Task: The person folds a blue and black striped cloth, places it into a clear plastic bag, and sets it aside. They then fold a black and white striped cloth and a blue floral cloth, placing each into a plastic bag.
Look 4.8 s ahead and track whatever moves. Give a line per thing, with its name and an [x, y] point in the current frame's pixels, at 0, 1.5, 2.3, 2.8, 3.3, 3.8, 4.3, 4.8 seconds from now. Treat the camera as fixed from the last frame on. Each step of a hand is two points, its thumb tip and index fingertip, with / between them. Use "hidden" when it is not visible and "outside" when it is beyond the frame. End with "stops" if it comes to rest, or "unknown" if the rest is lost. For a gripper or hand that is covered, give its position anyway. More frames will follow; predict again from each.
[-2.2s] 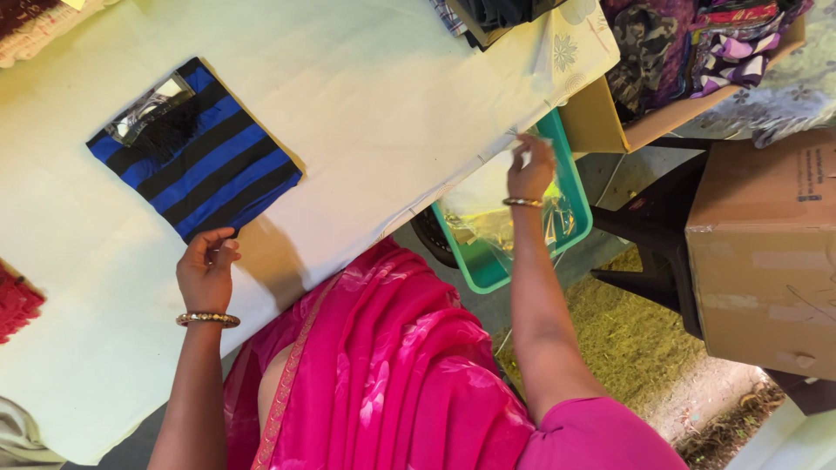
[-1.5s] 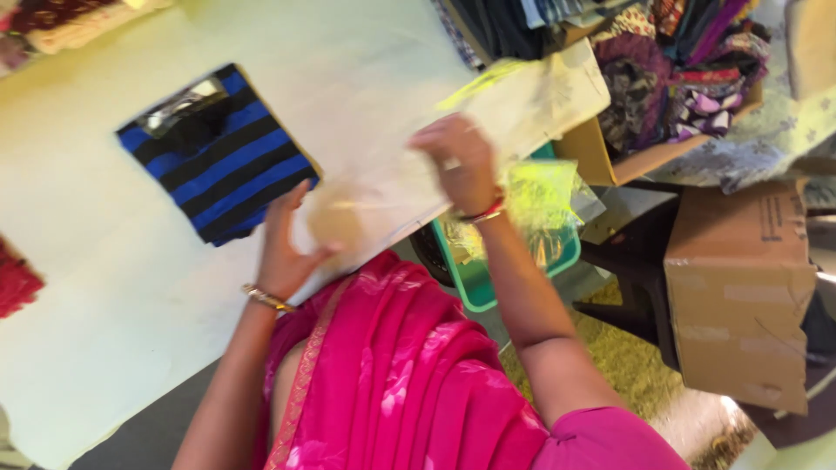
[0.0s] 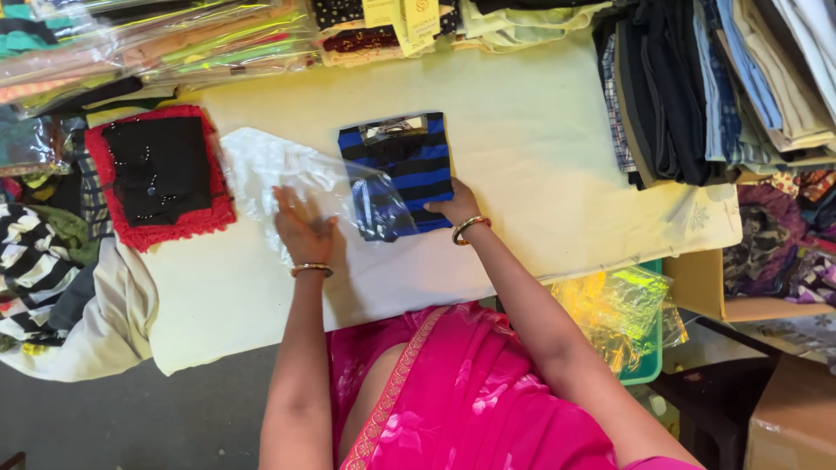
clear plastic bag with folded corner: [311, 189] [306, 204] [282, 197] [297, 205] [267, 199] stops
clear rectangular plastic bag: hidden [642, 270] [790, 247] [515, 167] [518, 149] [492, 120] [460, 134] [460, 134]
left hand: [341, 222]/[278, 189] [358, 253]/[358, 191] [369, 251]/[341, 189] [355, 250]/[331, 203] [422, 190]/[421, 179] [430, 144]/[440, 112] [376, 196]/[339, 165] [406, 214]/[392, 191]
right hand: [428, 203]/[443, 182] [610, 254]/[608, 257] [663, 233]/[667, 231] [490, 236]/[481, 238] [498, 239]/[482, 230] [447, 232]/[439, 212] [434, 184]/[450, 157] [413, 221]/[408, 191]

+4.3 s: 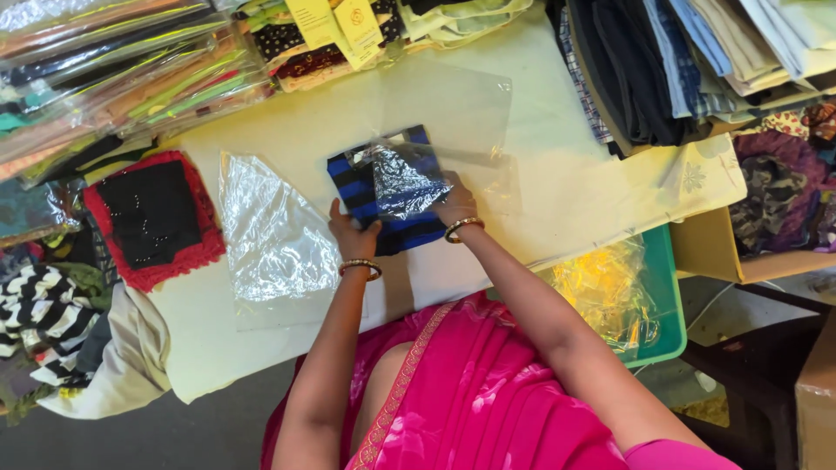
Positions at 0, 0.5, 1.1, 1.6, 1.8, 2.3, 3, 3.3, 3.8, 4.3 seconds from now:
blue and black striped cloth: [389, 191] [394, 199] [435, 257] [531, 256] [534, 255] [537, 225] [537, 216] [555, 210] [610, 199] [573, 196]
clear rectangular plastic bag: [441, 150] [441, 150] [441, 139] [433, 154] [430, 155] [425, 155] [415, 151] [413, 152] [414, 110] [380, 176]
left hand: [377, 223]/[338, 199] [409, 235]/[392, 215] [419, 206]/[421, 178] [423, 245]/[435, 226] [430, 234]/[430, 226] [435, 235]/[432, 224] [431, 222]/[437, 213] [438, 221]/[434, 193] [402, 140]/[394, 140] [413, 250]/[415, 245]
right hand: [431, 203]/[444, 174] [415, 243]/[405, 215] [471, 273]/[447, 244] [570, 285]/[544, 239] [572, 283]/[551, 236] [575, 264]/[569, 210] [572, 253]/[564, 198] [585, 248]/[585, 194] [633, 239]/[653, 185] [603, 233]/[615, 177]

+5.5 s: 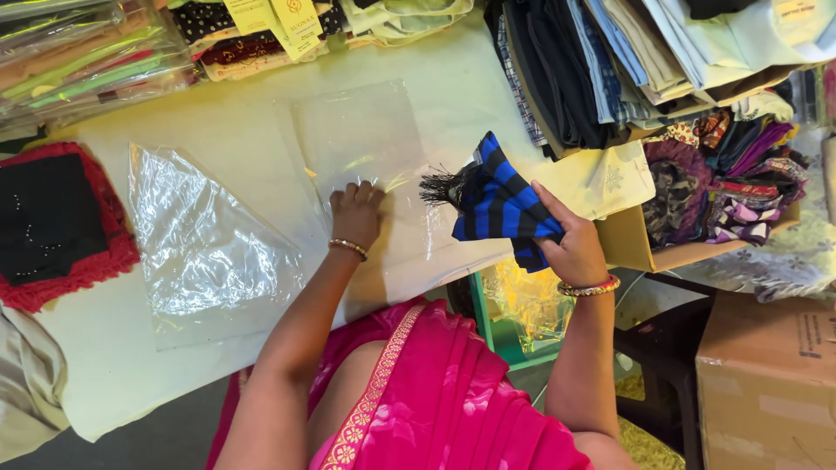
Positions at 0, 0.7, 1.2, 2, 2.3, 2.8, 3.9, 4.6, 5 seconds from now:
blue and black striped cloth: [500, 201] [419, 244] [404, 238] [418, 211] [400, 182] [380, 171] [405, 178] [365, 145] [354, 135]
clear rectangular plastic bag: [366, 163] [356, 151] [354, 143] [362, 143] [354, 142] [353, 146] [351, 141] [362, 131] [357, 125]
left hand: [379, 218]/[380, 194] [390, 241]/[396, 208] [384, 211]/[385, 205] [387, 224]/[413, 185] [374, 218]/[403, 177] [370, 219]/[392, 191] [383, 218]/[404, 184] [382, 219]/[409, 179] [376, 214]/[402, 177]
right hand: [532, 234]/[535, 182] [451, 274]/[444, 229] [445, 272]/[420, 242] [436, 239]/[428, 204] [415, 219]/[416, 179] [396, 215]/[404, 170] [374, 209]/[366, 176] [347, 175]/[329, 143] [322, 157]/[323, 130]

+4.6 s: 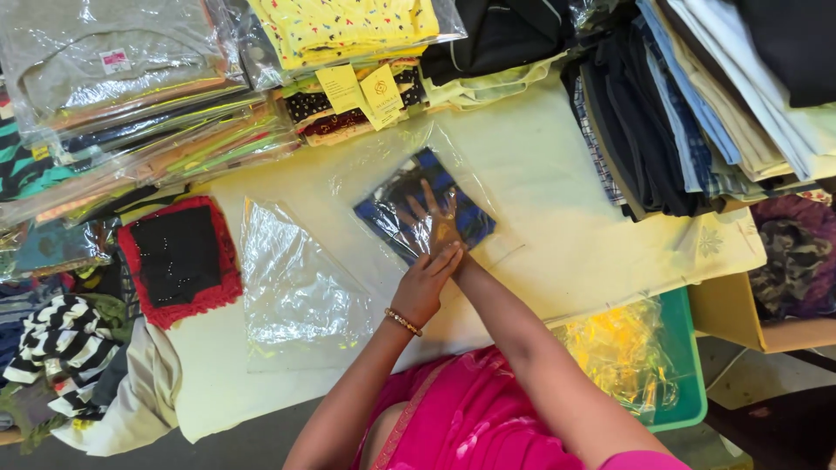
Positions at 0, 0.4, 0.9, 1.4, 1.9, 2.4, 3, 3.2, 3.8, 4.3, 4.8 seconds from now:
blue and black striped cloth: [425, 209] [415, 199] [407, 188] [417, 189] [407, 193] [411, 192] [402, 205] [400, 217] [408, 231] [422, 240] [427, 235]
clear rectangular plastic bag: [421, 202] [416, 198] [409, 199] [428, 208] [423, 217] [420, 211] [404, 210] [403, 221] [409, 234] [423, 242] [427, 239]
left hand: [432, 285]/[461, 250] [426, 282]/[453, 249] [423, 283]/[449, 249] [428, 204]/[416, 165] [389, 253]/[354, 230] [386, 272]/[387, 270] [357, 256]/[356, 258] [359, 262]/[356, 269] [381, 291]/[375, 287] [384, 297]/[371, 287] [396, 294]/[386, 296]
right hand: [406, 236]/[392, 206] [384, 219]/[389, 193] [382, 197]/[385, 173] [452, 256]/[449, 230] [500, 212]/[506, 199] [486, 209]/[490, 208] [482, 218]/[486, 220] [480, 218]/[488, 224] [479, 251]/[484, 238] [489, 271]/[495, 269] [489, 256]/[498, 257]

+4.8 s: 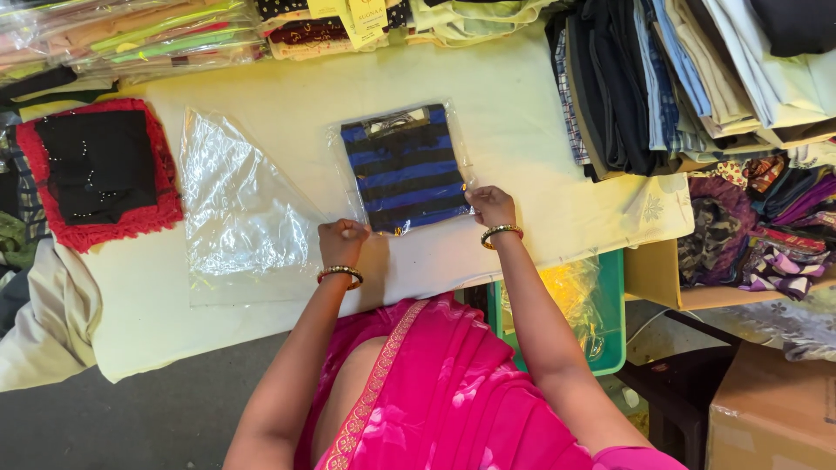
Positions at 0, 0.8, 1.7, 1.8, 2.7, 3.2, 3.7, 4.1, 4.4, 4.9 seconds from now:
blue and black striped cloth: [405, 168] [407, 174] [408, 184] [407, 185] [401, 187] [406, 180] [413, 189] stops
clear rectangular plastic bag: [405, 172] [407, 175] [408, 184] [407, 185] [401, 187] [406, 180] [413, 189] stops
left hand: [368, 228]/[357, 231] [361, 212]/[345, 198] [412, 172]/[403, 137] [412, 172]/[403, 137] [415, 170]/[407, 137] [347, 176]/[329, 160] [369, 195]/[347, 174] [361, 206]/[351, 178] [368, 209]/[341, 179] [370, 205]/[345, 189]
right hand: [467, 194]/[475, 195] [465, 195]/[474, 192] [417, 172]/[418, 139] [418, 172]/[418, 139] [419, 171]/[419, 137] [459, 170]/[469, 158] [466, 190]/[473, 189] [466, 199]/[473, 192] [463, 207]/[478, 188] [466, 201]/[477, 204]

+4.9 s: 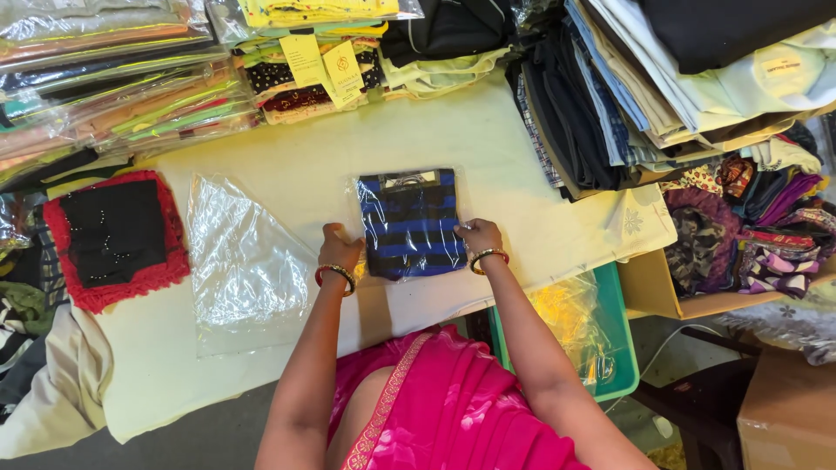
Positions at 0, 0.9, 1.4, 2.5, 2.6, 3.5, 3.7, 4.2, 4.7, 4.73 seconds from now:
blue and black striped cloth: [410, 223] [409, 223] [322, 237] [23, 108] [35, 108] [5, 136] stops
clear plastic bag with folded corner: [246, 266] [246, 266] [246, 266] [246, 266] [246, 266] [267, 277] [289, 267] [267, 282] [301, 294] [301, 294]
clear rectangular plastic bag: [410, 223] [409, 223] [322, 237] [23, 108] [35, 108] [5, 136] stops
left hand: [363, 239]/[338, 227] [359, 243]/[346, 222] [262, 278]/[240, 259] outside outside [274, 332]/[268, 291] [298, 319]/[288, 281] [294, 332]/[280, 308] [115, 425]/[110, 422] [101, 432]/[96, 429]
right hand: [454, 227]/[465, 229] [446, 226]/[443, 210] [353, 233]/[342, 215] outside outside [357, 292]/[341, 255] [470, 306]/[468, 275] [488, 304]/[486, 286] [394, 302]/[382, 267] [395, 301]/[382, 267]

